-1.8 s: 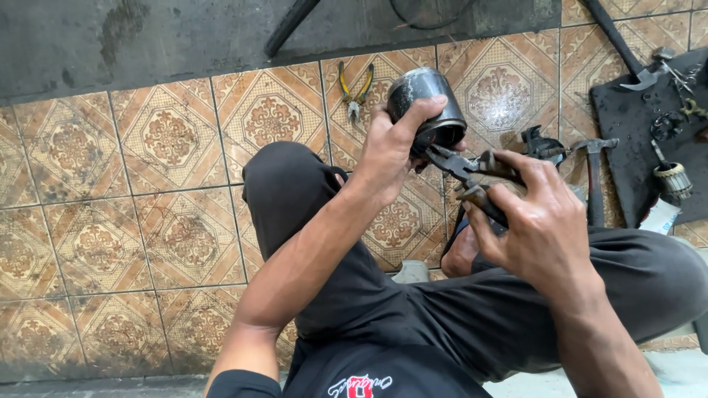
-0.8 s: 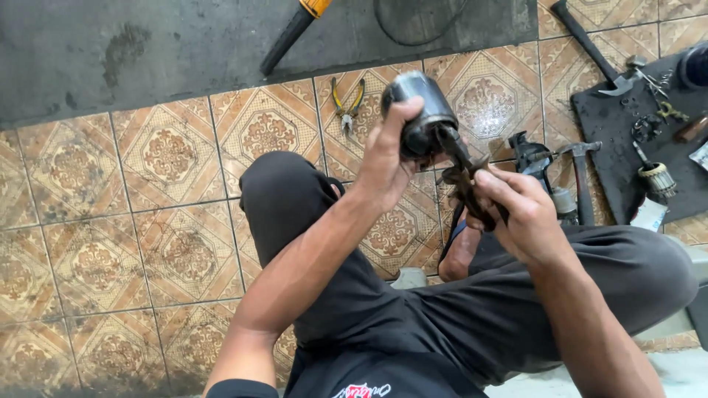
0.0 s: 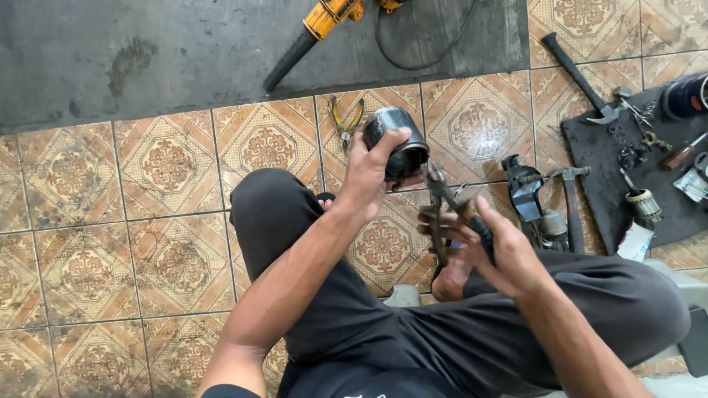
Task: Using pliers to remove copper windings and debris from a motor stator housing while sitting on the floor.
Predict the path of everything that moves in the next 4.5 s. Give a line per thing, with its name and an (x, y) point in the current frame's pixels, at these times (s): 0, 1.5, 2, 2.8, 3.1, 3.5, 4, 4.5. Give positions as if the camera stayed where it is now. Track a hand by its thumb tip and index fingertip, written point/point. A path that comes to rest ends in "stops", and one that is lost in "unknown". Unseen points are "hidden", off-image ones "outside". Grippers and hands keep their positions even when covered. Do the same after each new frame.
black cylindrical motor stator housing: (396, 144) (444, 227) (463, 216) (442, 193) (436, 185) (426, 185) (429, 189) (431, 190)
large dark-handled combination pliers: (447, 208) (490, 226) (586, 182) (611, 166) (524, 186) (484, 199) (482, 198) (475, 201)
left hand: (408, 127)/(386, 127) (431, 266)/(468, 168) (452, 265)/(480, 181) (440, 233)/(450, 155) (454, 229)/(443, 148) (441, 218)/(430, 152) (441, 217)/(432, 156) (440, 219)/(436, 158)
right hand: (483, 195)/(445, 208) (515, 231)/(495, 238) (637, 191)/(581, 188) (642, 196)/(597, 188) (531, 222)/(535, 215) (506, 215)/(493, 228) (500, 213)/(499, 232) (487, 219)/(480, 230)

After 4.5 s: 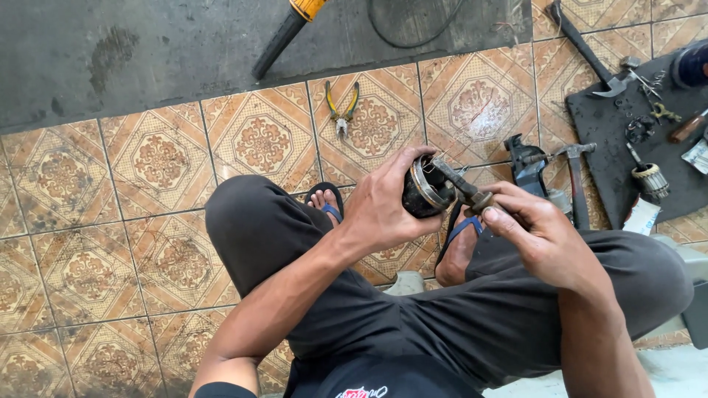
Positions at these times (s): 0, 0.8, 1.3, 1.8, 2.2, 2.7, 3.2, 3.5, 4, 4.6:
black cylindrical motor stator housing: (427, 186) (437, 186) (427, 178) (435, 183) (445, 181) (443, 183) (424, 167) (414, 168) (404, 190) (378, 144)
large dark-handled combination pliers: (473, 196) (505, 193) (505, 203) (469, 192) (491, 208) (514, 196) (494, 203) (485, 214) (475, 246) (481, 213)
left hand: (437, 216)/(432, 152) (459, 215)/(448, 147) (440, 207)/(431, 138) (441, 208)/(440, 143) (458, 204)/(456, 136) (462, 209)/(452, 145) (440, 191)/(441, 147) (438, 199)/(428, 154) (433, 195)/(407, 172) (369, 141)/(365, 112)
right hand: (486, 215)/(479, 225) (536, 199)/(515, 221) (539, 221)/(521, 238) (491, 212)/(486, 233) (524, 214)/(486, 201) (549, 208)/(522, 223) (522, 221)/(487, 211) (502, 241)/(472, 239) (493, 277)/(467, 257) (521, 229)/(487, 249)

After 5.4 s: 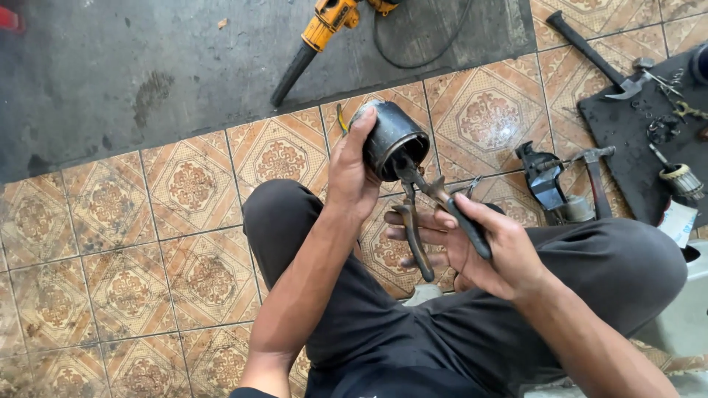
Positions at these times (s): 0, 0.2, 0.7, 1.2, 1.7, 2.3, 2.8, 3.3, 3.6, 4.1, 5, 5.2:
black cylindrical motor stator housing: (392, 140) (393, 140) (397, 141) (402, 144) (380, 130) (367, 146) (396, 155) (405, 160) (411, 161) (396, 174) (406, 198) (410, 200)
large dark-handled combination pliers: (427, 205) (426, 200) (425, 197) (431, 194) (409, 194) (445, 206) (450, 204) (449, 216) (454, 219) (440, 231) (476, 185) (474, 187)
left hand: (368, 114)/(381, 126) (368, 110)/(381, 125) (374, 114)/(385, 130) (382, 118)/(389, 133) (343, 100)/(360, 113) (341, 111)/(355, 120) (382, 136)/(380, 132) (399, 141)/(381, 134) (419, 137)/(391, 133) (420, 164)/(379, 142) (428, 215)/(413, 145) (429, 221)/(423, 145)
right hand: (465, 190)/(466, 226) (463, 179)/(461, 214) (457, 181)/(462, 216) (450, 181)/(445, 205) (412, 222)/(405, 224) (452, 241)/(444, 233) (451, 237)/(469, 232) (460, 240)/(467, 249) (468, 212)/(479, 256) (458, 229)/(469, 261) (492, 210)/(507, 215) (487, 214)/(497, 216)

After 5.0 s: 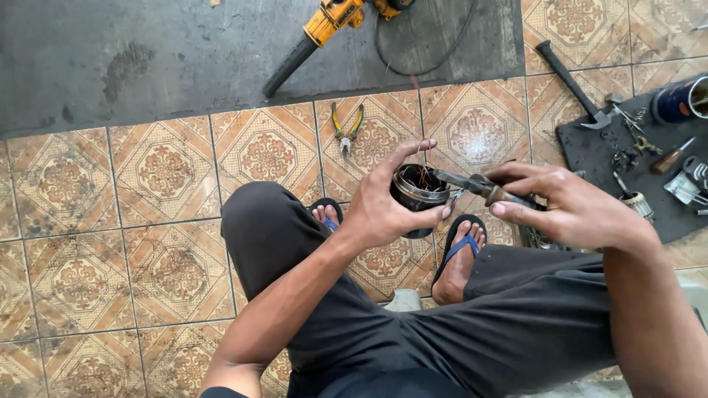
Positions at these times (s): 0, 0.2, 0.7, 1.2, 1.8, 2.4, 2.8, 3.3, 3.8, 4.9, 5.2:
black cylindrical motor stator housing: (419, 197) (423, 199) (433, 198) (441, 200) (439, 186) (441, 180) (422, 150) (419, 151) (409, 143) (414, 147) (394, 134)
large dark-handled combination pliers: (483, 189) (481, 191) (478, 196) (511, 202) (627, 204) (625, 212) (570, 234) (535, 206) (449, 219) (441, 202) (422, 200)
left hand: (441, 215)/(431, 144) (441, 221)/(441, 145) (444, 226)/(456, 145) (452, 232)/(450, 145) (448, 220)/(447, 149) (449, 211)/(461, 154) (447, 178)/(431, 144) (415, 140)/(415, 140) (390, 119)/(400, 123) (401, 115)/(404, 131) (363, 101)/(381, 122)
right hand: (499, 214)/(509, 220) (495, 218)/(500, 220) (500, 217)/(503, 228) (555, 212)/(548, 246) (660, 236)/(613, 224) (666, 249)/(617, 281) (601, 283)/(572, 296) (580, 223)/(528, 205) (480, 214)/(482, 247) (456, 180)/(463, 223) (424, 225)/(417, 234)

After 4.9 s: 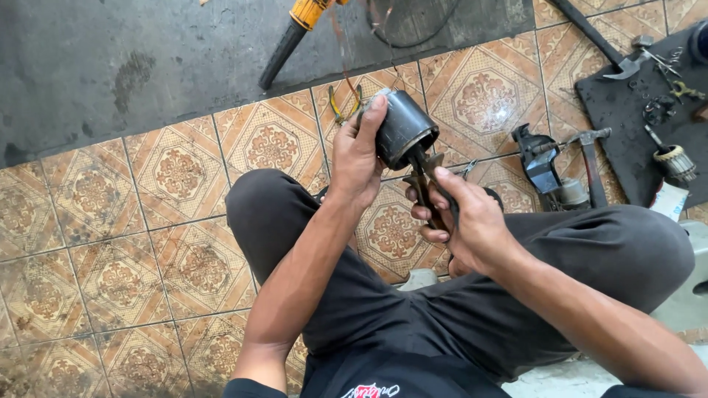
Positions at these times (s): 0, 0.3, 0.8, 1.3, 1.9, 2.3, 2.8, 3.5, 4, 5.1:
black cylindrical motor stator housing: (400, 128) (380, 117) (374, 121) (383, 122) (372, 126) (386, 127) (416, 147) (411, 188) (434, 211) (446, 217)
large dark-handled combination pliers: (428, 182) (412, 182) (424, 208) (420, 215) (451, 196) (440, 194) (447, 192) (529, 177) (476, 208) (528, 181)
left hand: (382, 97)/(390, 113) (342, 85)/(366, 106) (340, 90)/(360, 106) (352, 90)/(365, 100) (334, 102)/(361, 102) (352, 104)/(380, 110) (414, 125)/(407, 133) (432, 203)/(401, 134) (451, 240)/(454, 159) (454, 250)/(463, 167)
right hand: (443, 159)/(452, 203) (415, 208)/(410, 217) (449, 215)/(447, 245) (440, 228)/(434, 252) (462, 233)/(457, 231) (443, 230)/(460, 220) (442, 204)/(449, 220) (543, 204)/(549, 212) (494, 236)/(492, 230) (560, 194)/(524, 196)

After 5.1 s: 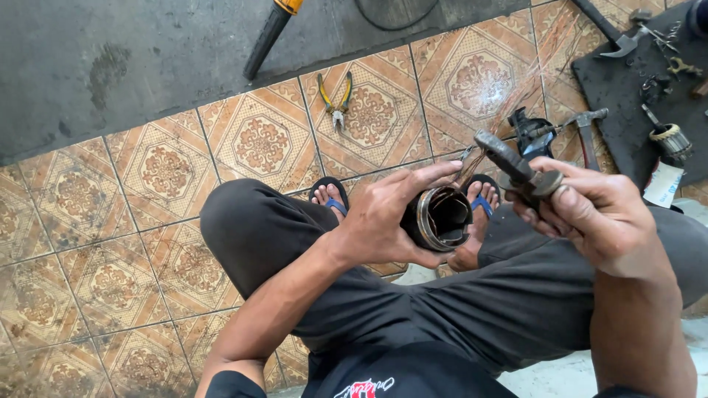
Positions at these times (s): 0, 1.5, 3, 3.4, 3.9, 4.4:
black cylindrical motor stator housing: (438, 218) (395, 146) (378, 130) (392, 139) (402, 146) (370, 122)
large dark-handled combination pliers: (524, 177) (551, 236) (433, 202) (431, 207) (440, 198) (409, 216)
left hand: (448, 250)/(455, 166) (414, 168)/(400, 133) (345, 101)/(363, 117) (370, 107)/(383, 123) (375, 113)/(391, 125) (325, 93)/(350, 99)
right hand: (558, 191)/(521, 192) (587, 284)/(556, 284) (464, 172)/(469, 212) (463, 173)/(460, 206) (456, 177)/(450, 206) (425, 248)/(430, 285)

